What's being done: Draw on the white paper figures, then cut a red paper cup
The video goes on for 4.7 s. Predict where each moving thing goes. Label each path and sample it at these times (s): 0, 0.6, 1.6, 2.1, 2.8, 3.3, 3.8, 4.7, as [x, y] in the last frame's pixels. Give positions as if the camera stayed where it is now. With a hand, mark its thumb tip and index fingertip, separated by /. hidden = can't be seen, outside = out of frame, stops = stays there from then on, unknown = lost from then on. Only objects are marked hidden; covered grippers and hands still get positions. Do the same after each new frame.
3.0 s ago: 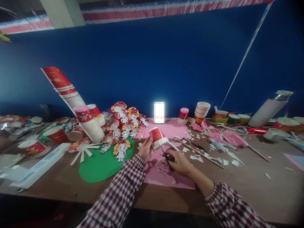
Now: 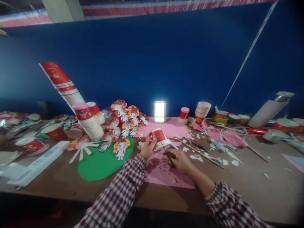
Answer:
red paper cup with white rim: [160, 137] [162, 139] [163, 140] [158, 137] [150, 133] [149, 136] [149, 138] [153, 145]
dark-handled scissors: [168, 155] [169, 156] [171, 155] [170, 154] [166, 153] [172, 147] [176, 143] [176, 144]
right hand: [162, 158]/[163, 158] [162, 156]/[164, 157] [163, 153]/[165, 156] [162, 154]/[166, 157] [162, 159]/[161, 157] [167, 151]/[166, 146] [173, 146]/[173, 143] [172, 146]/[173, 148]

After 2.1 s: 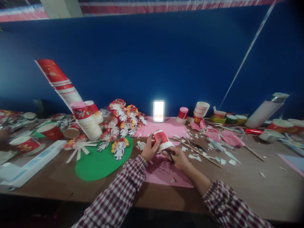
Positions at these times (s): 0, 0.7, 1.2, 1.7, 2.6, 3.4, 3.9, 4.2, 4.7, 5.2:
red paper cup with white rim: [157, 137] [149, 133] [148, 135] [148, 138] [152, 145] [151, 143] stops
dark-handled scissors: [169, 153] [165, 153] [171, 147] [175, 142] [175, 144] [174, 145] [174, 145] [173, 144] [174, 145] [174, 142]
right hand: [161, 153]/[165, 156] [161, 159]/[160, 157] [166, 151]/[165, 146] [172, 145]/[172, 143] [171, 146]/[172, 147] [170, 147]/[171, 147] [170, 147]/[172, 147] [169, 147]/[172, 147] [169, 147]/[171, 147] [169, 146]/[171, 138]

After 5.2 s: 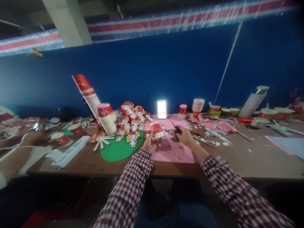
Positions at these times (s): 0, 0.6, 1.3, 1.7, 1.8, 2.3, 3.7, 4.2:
dark-handled scissors: [176, 129] [171, 151] [169, 151] [166, 148] stops
right hand: [172, 132]/[173, 127] [169, 154]/[167, 146] [166, 156]/[166, 153] [163, 152]/[163, 149] [163, 151]/[163, 148] [163, 148]/[162, 146] stops

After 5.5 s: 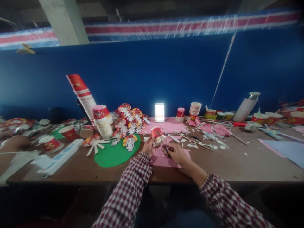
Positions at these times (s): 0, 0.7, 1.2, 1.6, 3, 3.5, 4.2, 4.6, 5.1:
red paper cup with white rim: hidden [158, 136] [159, 135] [159, 136] [159, 136] [152, 134] [149, 134] stops
dark-handled scissors: [165, 148] [166, 148] [166, 146] [167, 146] [168, 147] [168, 150] [164, 153] [162, 154] [167, 144]
right hand: [162, 150]/[160, 148] [162, 149]/[160, 148] [161, 148]/[160, 147] [162, 147]/[160, 147] [162, 148]/[162, 148] [167, 154]/[166, 148] [163, 159]/[163, 152] [162, 160]/[161, 153] [165, 148]/[163, 145]

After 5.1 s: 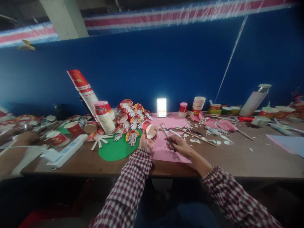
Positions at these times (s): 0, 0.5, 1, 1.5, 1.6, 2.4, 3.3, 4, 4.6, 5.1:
red paper cup with white rim: [149, 129] [150, 130] [152, 130] [152, 130] [152, 131] [151, 130] hidden [153, 125] [156, 125] [156, 126]
dark-handled scissors: [168, 139] [171, 140] [172, 140] [170, 140] [170, 141] [171, 133] [170, 136] [166, 140] stops
left hand: [145, 129]/[150, 127] [145, 130]/[153, 129] [146, 130]/[154, 129] [147, 129]/[155, 129] [148, 130]/[157, 130] [147, 129]/[155, 128] unknown
right hand: [166, 143]/[164, 140] [168, 144]/[167, 141] [169, 142]/[168, 140] [167, 145]/[166, 142] [167, 145]/[166, 142] [169, 134]/[167, 133] [168, 139]/[166, 135] [164, 144]/[163, 141] stops

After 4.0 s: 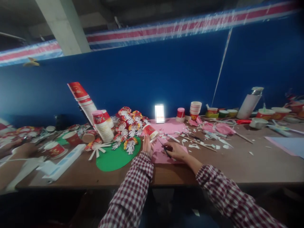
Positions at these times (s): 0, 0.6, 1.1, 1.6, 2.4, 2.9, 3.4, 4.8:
red paper cup with white rim: [151, 132] [154, 132] [154, 133] [154, 133] [154, 133] [155, 133] [156, 133] [158, 134]
left hand: [148, 133]/[152, 133] [152, 134]/[154, 134] [153, 134]/[154, 134] [153, 134]/[154, 135] [153, 134]/[155, 134] [154, 134]/[150, 130] [155, 134]/[150, 131] [157, 135]/[154, 130]

